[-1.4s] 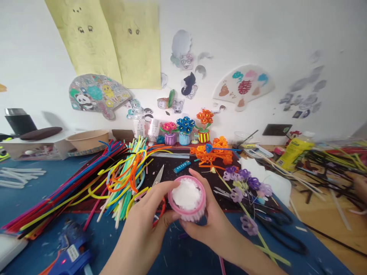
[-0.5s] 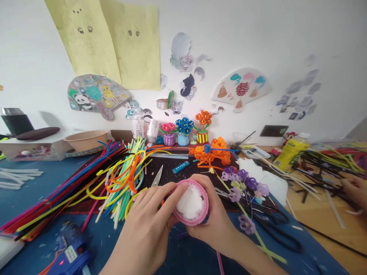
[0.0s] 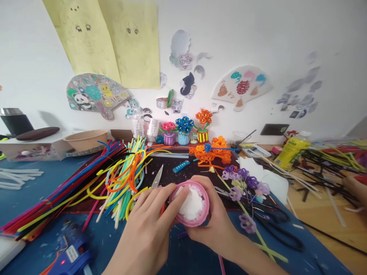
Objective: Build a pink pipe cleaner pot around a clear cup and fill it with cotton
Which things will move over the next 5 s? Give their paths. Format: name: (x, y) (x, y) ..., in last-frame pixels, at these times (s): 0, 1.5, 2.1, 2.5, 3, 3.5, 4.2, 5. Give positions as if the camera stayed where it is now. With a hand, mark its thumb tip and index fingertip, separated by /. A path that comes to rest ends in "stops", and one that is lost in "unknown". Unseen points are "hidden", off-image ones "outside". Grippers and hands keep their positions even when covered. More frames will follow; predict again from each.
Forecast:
left hand: (164, 211)/(189, 191) (163, 214)/(194, 187) (164, 216)/(197, 192) (166, 216)/(197, 194) (177, 206)/(179, 176) (166, 206)/(187, 187) (163, 211)/(189, 187) (182, 211)/(177, 179)
right hand: (189, 224)/(189, 185) (192, 225)/(189, 183) (194, 229)/(190, 184) (191, 228)/(190, 184) (179, 222)/(188, 181) (182, 223)/(188, 182) (187, 222)/(186, 185) (181, 222)/(187, 176)

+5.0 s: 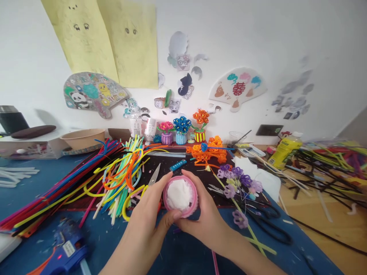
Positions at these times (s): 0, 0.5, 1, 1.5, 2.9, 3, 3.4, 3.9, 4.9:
pink pipe cleaner pot with cotton: (180, 196) (184, 200) (185, 200) (185, 199) (187, 201) (187, 202) (186, 199) (185, 205) (187, 210)
left hand: (177, 207)/(172, 176) (170, 206)/(182, 186) (168, 208)/(182, 188) (161, 209)/(186, 199) (168, 211)/(183, 193) (173, 213)/(187, 192) (176, 211)/(189, 189) (177, 215)/(171, 177) (171, 223)/(179, 188)
right hand: (176, 217)/(183, 174) (178, 219)/(178, 182) (181, 217)/(181, 182) (182, 215)/(181, 181) (178, 221)/(181, 183) (177, 223)/(182, 183) (175, 224)/(179, 187) (181, 210)/(175, 191) (183, 236)/(181, 178)

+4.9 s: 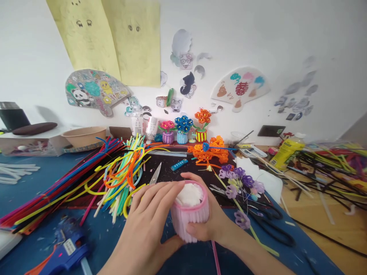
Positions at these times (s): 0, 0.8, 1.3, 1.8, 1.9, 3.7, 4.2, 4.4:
pink pipe cleaner pot with cotton: (190, 209) (192, 197) (190, 199) (188, 204) (188, 205) (188, 206) (187, 205) (178, 209)
left hand: (173, 223)/(182, 187) (170, 209)/(177, 198) (168, 210)/(180, 195) (166, 217)/(186, 192) (164, 219)/(186, 193) unknown
right hand: (186, 236)/(183, 178) (180, 222)/(187, 177) (177, 225)/(184, 179) (172, 231)/(181, 179) (171, 233)/(180, 180) (190, 229)/(182, 191) (193, 222)/(185, 194) (183, 227)/(179, 195)

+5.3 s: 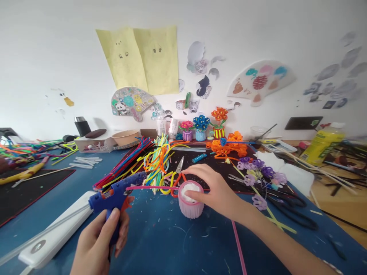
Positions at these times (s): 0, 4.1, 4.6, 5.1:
blue hot glue gun: (112, 199) hidden hidden (134, 196)
long pink pipe cleaner: (237, 241) (236, 237) (247, 198) (244, 217)
right hand: (184, 194)/(181, 176) (220, 189)/(221, 191) (205, 154)/(208, 161) (195, 166)/(198, 175)

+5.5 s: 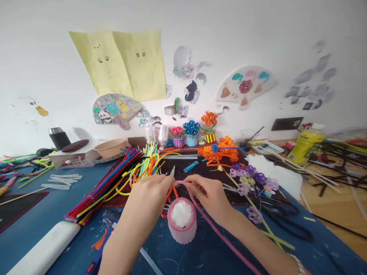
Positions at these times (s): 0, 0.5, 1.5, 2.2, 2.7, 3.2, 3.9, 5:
long pink pipe cleaner: (215, 228) (211, 222) (205, 227) (211, 235) (202, 231) (215, 234) (205, 216) (204, 217)
left hand: (169, 184)/(173, 187) (178, 177)/(174, 182) (177, 182)/(181, 179) (178, 189)/(181, 187) (180, 183)/(182, 183) (182, 182)/(183, 181) (187, 165)/(185, 175) (182, 238)/(189, 201)
right hand: (187, 184)/(184, 186) (190, 181)/(194, 192) (189, 190)/(190, 201) (185, 189)/(189, 198) (186, 185)/(189, 196) (188, 180)/(186, 188) (189, 165)/(191, 176) (211, 153)/(208, 161)

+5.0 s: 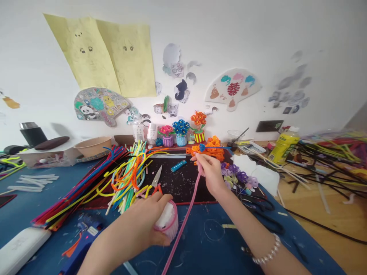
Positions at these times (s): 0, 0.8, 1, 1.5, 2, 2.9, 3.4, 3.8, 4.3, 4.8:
pink pipe cleaner pot with cotton: (167, 220) (189, 172) stops
long pink pipe cleaner: (185, 218) (176, 204) (137, 219) (137, 195) (131, 190) (140, 178) (143, 176) (153, 168) (143, 178) (146, 174)
left hand: (162, 241)/(172, 202) (183, 161)/(184, 159) (193, 170)/(194, 164) (188, 171)/(188, 164) (186, 170)/(188, 162) (186, 172)/(189, 165) (187, 174)/(192, 173) (188, 179)/(195, 181) (183, 175)/(188, 171) (187, 176)/(192, 171)
right hand: (195, 154)/(192, 161) (202, 150)/(197, 155) (196, 153)/(190, 157) (190, 159)/(189, 164) (186, 164)/(185, 168) (186, 167)/(185, 167) (190, 172)/(191, 175) (192, 180)/(195, 183) (186, 169)/(186, 171) (189, 172)/(192, 173)

